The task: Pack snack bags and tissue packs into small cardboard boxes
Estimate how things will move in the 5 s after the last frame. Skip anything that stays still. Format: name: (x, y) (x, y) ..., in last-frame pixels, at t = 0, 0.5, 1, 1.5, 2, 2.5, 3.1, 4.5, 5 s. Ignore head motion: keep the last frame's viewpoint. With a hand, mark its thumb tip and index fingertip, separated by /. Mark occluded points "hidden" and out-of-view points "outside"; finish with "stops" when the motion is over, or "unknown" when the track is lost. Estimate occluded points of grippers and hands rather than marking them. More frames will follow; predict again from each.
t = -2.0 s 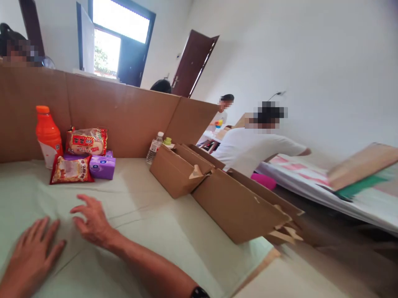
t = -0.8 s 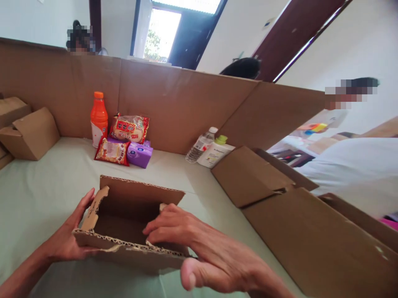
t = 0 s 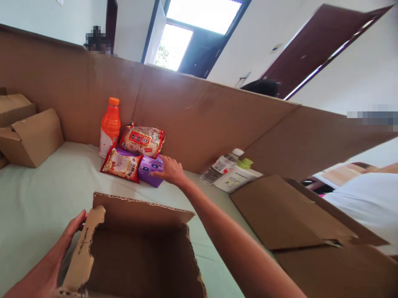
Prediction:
small cardboard box: (134, 252) (142, 252) (140, 254) (135, 249) (139, 262) (132, 261) outside hidden hidden
small cardboard box: (336, 273) (336, 273) (336, 273) (336, 273) (336, 273) (336, 273) (336, 273) (336, 273) outside
purple tissue pack: (151, 171) (220, 174) (132, 260) (124, 266) (124, 266) hidden hidden hidden hidden
left hand: (89, 289)/(81, 214) (86, 291)/(82, 213) (91, 291)/(85, 213) (86, 293)/(81, 226) (87, 263)/(81, 222) outside/(111, 247) outside unknown
right hand: (153, 174)/(156, 160) (215, 186)/(211, 177) (151, 266)/(148, 246) (171, 252)/(161, 228) (193, 267)/(192, 218) (183, 280)/(162, 252) (132, 232)/(126, 221) (123, 241)/(118, 233) (336, 255)/(329, 239)

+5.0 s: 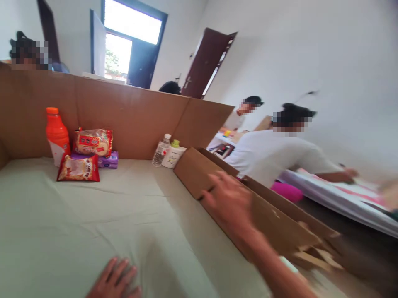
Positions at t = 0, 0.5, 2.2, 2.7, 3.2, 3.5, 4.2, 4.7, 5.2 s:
small cardboard box: (264, 217) (197, 241) (97, 230) (82, 243) (81, 242) (80, 241) (79, 241) (77, 237) (77, 242)
large red and clear snack bag: (93, 142) (93, 142) (97, 147) (78, 183) (79, 227) (70, 237) (73, 230) (73, 230) hidden
left hand: outside/(140, 290) outside/(100, 239) (54, 268)/(41, 227) (43, 286)/(31, 221) (43, 292)/(35, 222) (45, 288)/(34, 223) (35, 278)/(22, 238) (41, 258)/(32, 223) (40, 253)/(38, 220)
right hand: (206, 190)/(204, 183) (203, 241)/(195, 233) (107, 137)/(110, 141) (121, 171)/(125, 164) (107, 202)/(125, 206) (102, 227)/(99, 218) (130, 230)/(126, 202) (127, 240)/(120, 211) (115, 225)/(107, 206)

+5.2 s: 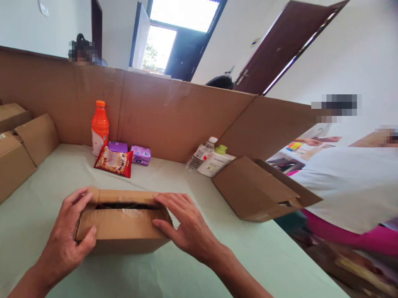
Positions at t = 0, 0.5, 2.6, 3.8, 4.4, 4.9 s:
small cardboard box: (123, 221) (122, 220) (54, 145) stops
small cardboard box: (260, 190) (260, 190) hidden (123, 238) (131, 221) (120, 227)
small red snack bag: (114, 161) (114, 161) (114, 161) (114, 161) (114, 163) (152, 135)
left hand: (90, 220)/(92, 193) (96, 242)/(106, 212) (140, 272)/(148, 236) (90, 260)/(90, 196) (92, 213)/(103, 205) (82, 257)/(87, 199)
right hand: (155, 217)/(149, 196) (159, 232)/(147, 208) unknown

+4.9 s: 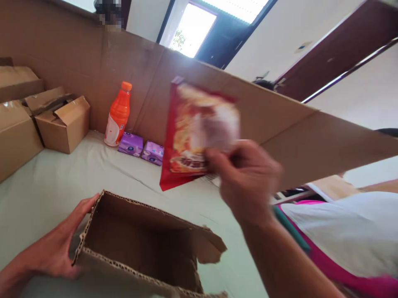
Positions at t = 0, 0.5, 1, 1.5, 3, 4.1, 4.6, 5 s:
small cardboard box: (146, 248) (151, 242) (145, 244) (140, 242) (24, 176) (19, 164) stops
small red snack bag: (199, 134) (147, 231) (129, 237) (129, 237) hidden hidden hidden hidden
left hand: (90, 267)/(98, 195) (96, 269)/(100, 198) (96, 269)/(103, 200) (99, 273)/(98, 203) (15, 196)/(2, 177) (112, 227)/(113, 207) unknown
right hand: (201, 152)/(211, 166) (183, 243)/(190, 267) (185, 241)/(159, 239) outside/(192, 257) (128, 231)/(124, 218) outside (99, 251)/(100, 224) unknown

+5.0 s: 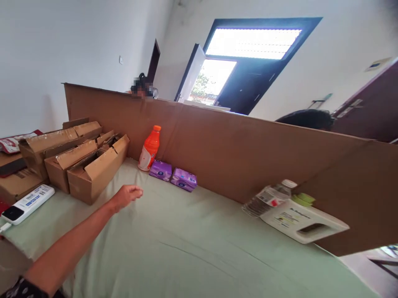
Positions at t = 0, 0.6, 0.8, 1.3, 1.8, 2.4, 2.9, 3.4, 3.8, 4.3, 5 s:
small red snack bag: hidden hidden hidden hidden hidden hidden (97, 172) (141, 146) (156, 178) stops
left hand: (145, 191)/(144, 189) (167, 229)/(169, 212) (190, 295)/(199, 284) (122, 203)/(128, 189) (98, 188)/(86, 175) (92, 189)/(91, 181) (91, 187)/(90, 180) (93, 184)/(90, 176) (93, 186)/(92, 179) (93, 189)/(94, 183) (91, 185)/(93, 180)

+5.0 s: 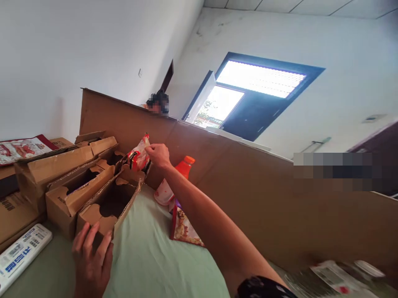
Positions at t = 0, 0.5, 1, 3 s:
large red and clear snack bag: (138, 157) (216, 192) (219, 204) hidden
right hand: (147, 148)/(146, 153) (226, 173)/(227, 171) (225, 183)/(221, 184) (212, 200)/(212, 183)

